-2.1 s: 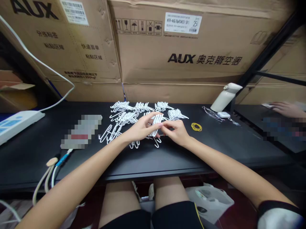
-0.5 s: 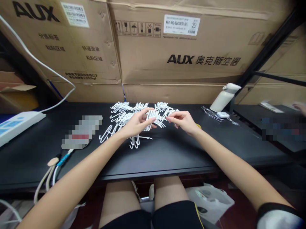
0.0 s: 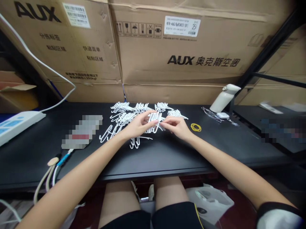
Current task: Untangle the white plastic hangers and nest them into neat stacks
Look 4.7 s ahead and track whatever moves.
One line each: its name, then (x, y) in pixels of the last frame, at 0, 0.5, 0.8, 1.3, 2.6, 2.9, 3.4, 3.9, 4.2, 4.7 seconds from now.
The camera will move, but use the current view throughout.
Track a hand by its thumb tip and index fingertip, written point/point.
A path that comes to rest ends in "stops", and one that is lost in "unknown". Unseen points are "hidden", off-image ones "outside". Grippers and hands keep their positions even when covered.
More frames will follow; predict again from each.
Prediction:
bunch of nested white hangers: (153, 122) (155, 125) (145, 111) (138, 109) hidden (153, 120) (154, 120) (154, 125) (152, 120) (131, 106)
white plastic hanger: (138, 140) (138, 140) (138, 140) (140, 138) (162, 120) (160, 120) hidden hidden hidden hidden
left hand: (158, 122)/(160, 114) (161, 128)/(165, 119) (150, 109)/(149, 104) (140, 102)/(140, 100) unknown
right hand: (162, 125)/(162, 127) (159, 129)/(160, 132) (165, 119)/(165, 124) (149, 137)/(149, 138) (165, 128)/(165, 129) (162, 126)/(164, 128) (161, 125)/(161, 127) (160, 126)/(160, 128) (162, 122)/(160, 125) (144, 140)/(143, 137)

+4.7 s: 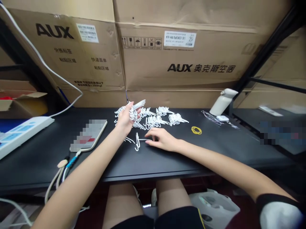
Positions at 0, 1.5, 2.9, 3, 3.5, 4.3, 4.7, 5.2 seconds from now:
bunch of nested white hangers: (135, 111) hidden (156, 126) (155, 126) (155, 126) (139, 112) (135, 110) (138, 113)
white plastic hanger: (138, 141) (167, 117) hidden hidden hidden hidden hidden hidden
white plastic hanger: (124, 133) (124, 133) (124, 133) (124, 133) (124, 133) (123, 137) (123, 138) (161, 138)
right hand: (148, 143)/(146, 140) (171, 119)/(170, 121) (163, 122)/(162, 128) (164, 121)/(164, 127) (163, 124)/(163, 129) (159, 124)/(159, 128) (132, 139)/(131, 141) (169, 139)/(168, 138)

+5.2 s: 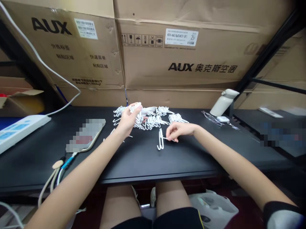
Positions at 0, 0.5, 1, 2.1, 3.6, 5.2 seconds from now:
bunch of nested white hangers: (137, 113) (151, 125) (154, 127) (156, 131) stops
white plastic hanger: (161, 139) (166, 122) (161, 125) hidden hidden hidden
left hand: (143, 107)/(141, 105) (159, 124)/(157, 116) (161, 127)/(159, 119) (162, 135)/(163, 124) (162, 139)/(163, 130) unknown
right hand: (169, 140)/(168, 139) (172, 127)/(172, 126) (166, 129)/(165, 130) (161, 136)/(162, 142) (161, 138)/(161, 140) (166, 125)/(168, 129)

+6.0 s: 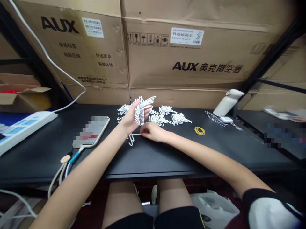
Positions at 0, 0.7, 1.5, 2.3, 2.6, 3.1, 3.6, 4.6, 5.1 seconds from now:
bunch of nested white hangers: (142, 111) (152, 124) hidden (156, 127) (156, 127) (157, 128) (160, 132) (161, 135) (162, 135)
white plastic hanger: (131, 138) (177, 120) (171, 118) (165, 124) (163, 125) hidden hidden hidden hidden
left hand: (140, 100)/(148, 105) (161, 121)/(161, 122) unknown
right hand: (144, 135)/(142, 137) (185, 126)/(185, 125) (177, 125)/(177, 124) (172, 133)/(171, 133) (171, 133)/(170, 134) (165, 135)/(167, 131) (165, 137)/(168, 139) (169, 138)/(169, 129) (169, 134)/(167, 128)

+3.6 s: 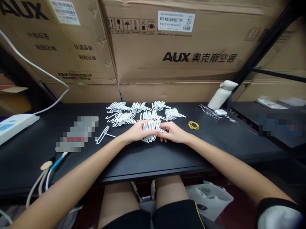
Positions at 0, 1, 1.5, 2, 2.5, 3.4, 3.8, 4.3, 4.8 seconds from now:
left hand: (159, 132)/(157, 131) (158, 139)/(160, 127) (159, 132)/(160, 130) (158, 143)/(162, 130) (157, 142)/(160, 131) (151, 144)/(153, 133) (149, 142)/(149, 136) (154, 138)/(152, 136) (157, 139)/(153, 135)
right hand: (155, 135)/(159, 137) (160, 136)/(160, 126) (159, 131)/(158, 125) (158, 130)/(158, 127) (159, 132)/(159, 127) (157, 135)/(155, 128) (159, 135)/(158, 128) stops

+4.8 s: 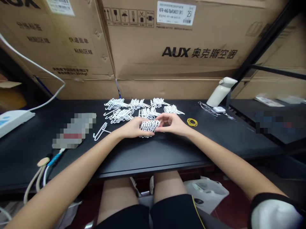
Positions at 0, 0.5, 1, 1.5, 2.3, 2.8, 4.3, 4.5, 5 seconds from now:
bunch of nested white hangers: (149, 128) (148, 127) (149, 127) (148, 125) (148, 126) (147, 126) (135, 115) (142, 121) (143, 122)
white plastic hanger: (100, 131) (100, 131) (100, 131) (100, 131) (100, 131) (100, 131) (165, 107) (160, 109) (157, 114)
left hand: (155, 135)/(152, 131) (154, 132)/(152, 130) (154, 132)/(152, 130) (155, 128)/(152, 128) (156, 121)/(156, 125) (156, 125)/(155, 127) (143, 111)/(143, 115) (151, 119)/(148, 122) (151, 119)/(149, 122)
right hand: (157, 132)/(156, 123) (157, 130)/(158, 131) (156, 129)/(156, 130) (155, 125)/(155, 129) (152, 133)/(154, 126) (154, 128)/(154, 129) (170, 113)/(172, 113) (167, 116)/(168, 116) (165, 120)/(165, 120)

